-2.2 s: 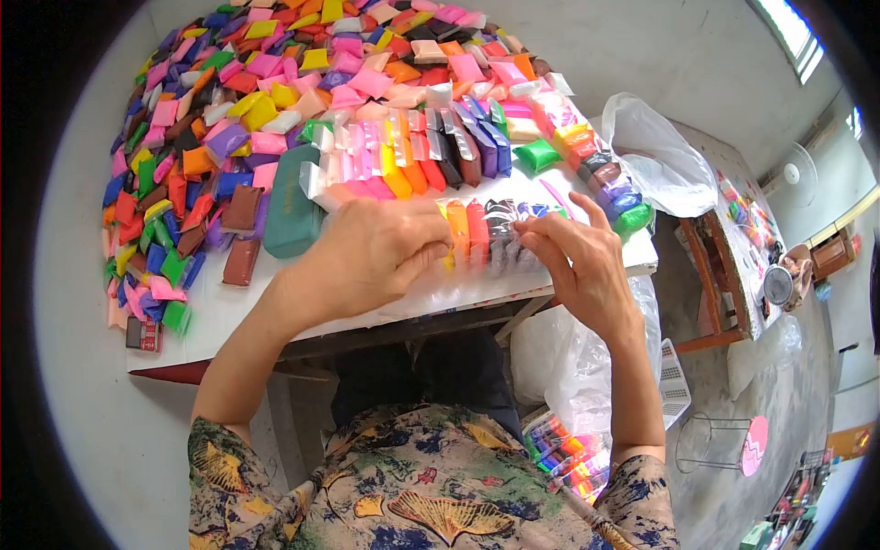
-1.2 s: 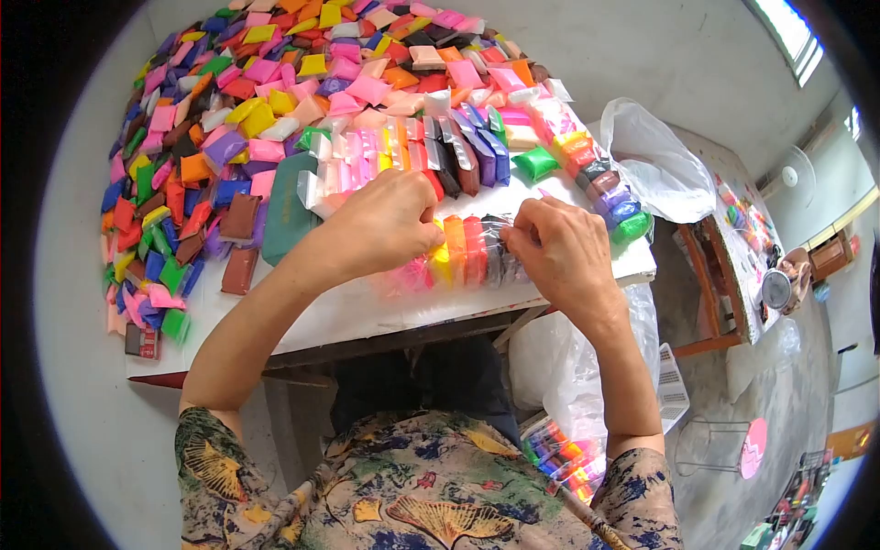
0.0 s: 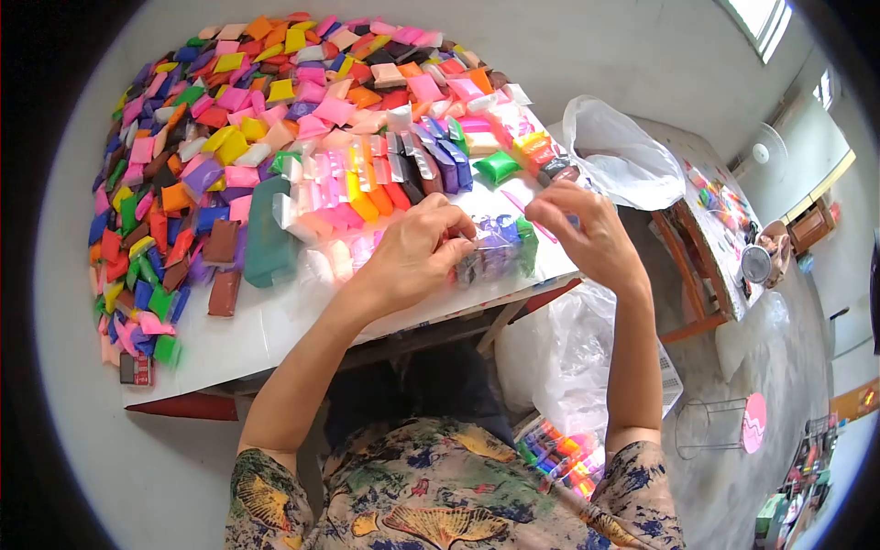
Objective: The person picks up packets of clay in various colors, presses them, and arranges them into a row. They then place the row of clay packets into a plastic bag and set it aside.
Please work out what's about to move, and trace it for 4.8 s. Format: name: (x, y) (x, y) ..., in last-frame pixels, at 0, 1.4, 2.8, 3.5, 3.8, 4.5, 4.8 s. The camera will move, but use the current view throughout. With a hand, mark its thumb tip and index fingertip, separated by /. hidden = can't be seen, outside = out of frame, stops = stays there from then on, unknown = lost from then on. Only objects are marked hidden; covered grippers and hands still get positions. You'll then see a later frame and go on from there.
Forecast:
right hand: (522, 214)/(538, 218) (529, 256)/(530, 233) (547, 243)/(539, 252) (565, 232)/(564, 238) (553, 229)/(557, 232) (549, 228)/(548, 235) (552, 224)/(547, 232)

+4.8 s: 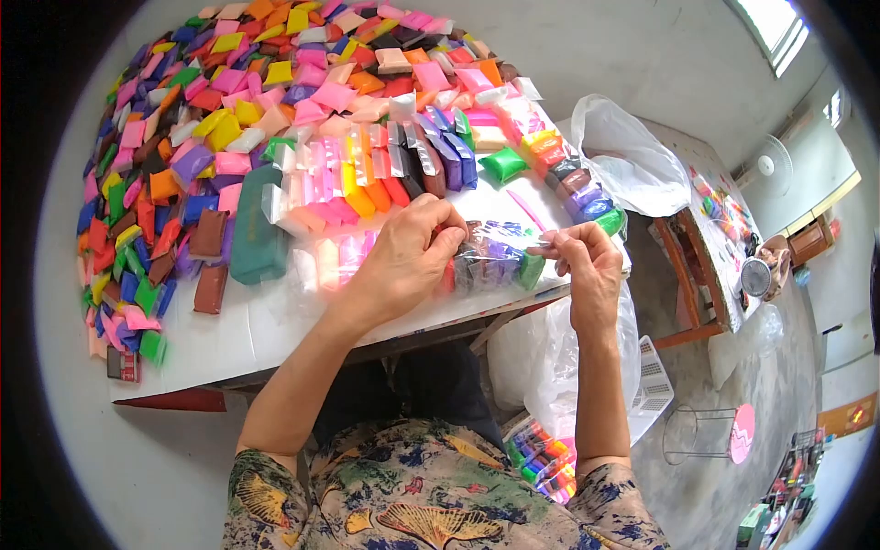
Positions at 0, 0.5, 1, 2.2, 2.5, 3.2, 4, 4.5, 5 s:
clear plastic bag of colorful clay packets: (426, 260) (429, 260) (428, 263) (401, 278) (388, 282) (394, 280) (400, 275) (407, 273) (408, 273)
left hand: (462, 232)/(458, 235) (458, 240)/(452, 231) (459, 240)/(451, 230) (303, 363)/(302, 336) (304, 367)/(313, 351) (382, 389)/(321, 334) (361, 352)/(315, 304) (350, 342)/(322, 309) (360, 337)/(311, 303)
right hand: (561, 233)/(555, 241) (551, 250)/(552, 260) (497, 261)/(505, 234) (391, 279)/(381, 255) (386, 289)/(367, 269) (374, 294)/(367, 284) stops

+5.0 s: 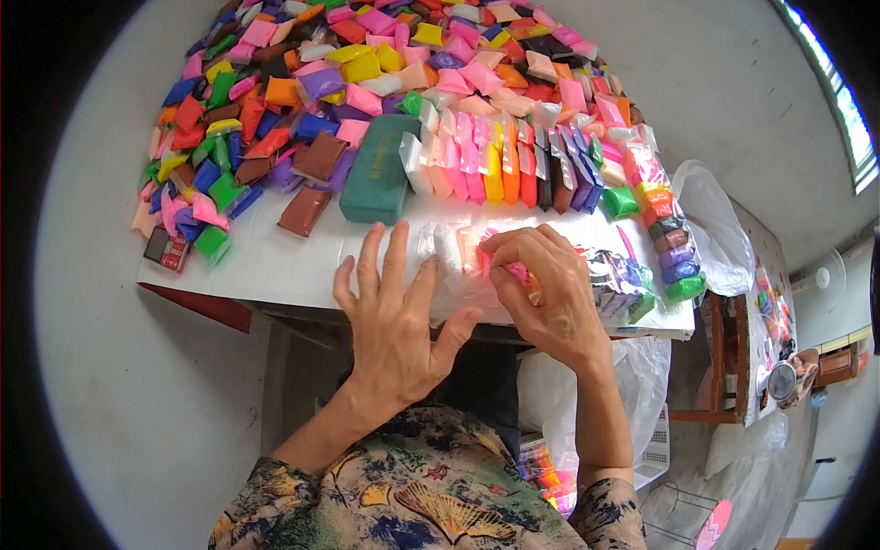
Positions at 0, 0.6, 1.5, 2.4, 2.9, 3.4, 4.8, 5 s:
clear plastic bag of colorful clay packets: (542, 269) (541, 270) (545, 267) (543, 266) (544, 265) (543, 272) (563, 254) (561, 252)
left hand: (474, 312)/(426, 262) (478, 287)/(435, 242) (451, 269)/(442, 259) (431, 235)/(416, 257) (434, 267)/(438, 225) (455, 298)/(464, 235) (478, 267)/(468, 208) (456, 260)/(421, 210)
right hand: (498, 275)/(502, 266) (496, 262)/(500, 256) (497, 252)/(507, 249) (504, 249)/(515, 242) (505, 281)/(502, 258) (571, 326)/(588, 254) (600, 297)/(615, 234) (603, 298)/(619, 238)

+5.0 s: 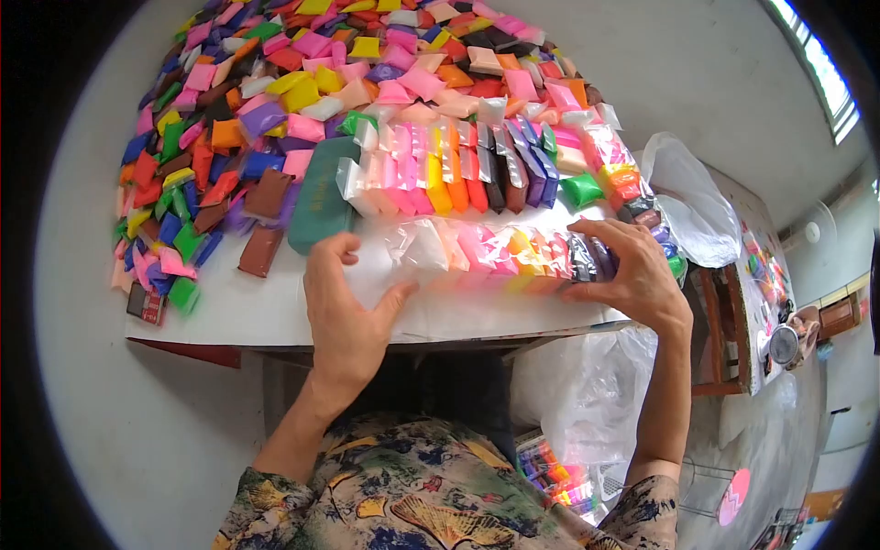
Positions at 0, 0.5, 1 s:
left hand: (404, 283)/(360, 238) (434, 283)/(407, 255) (416, 291)/(387, 232)
right hand: (569, 299)/(580, 232) (571, 298)/(584, 230) (604, 303)/(625, 234)

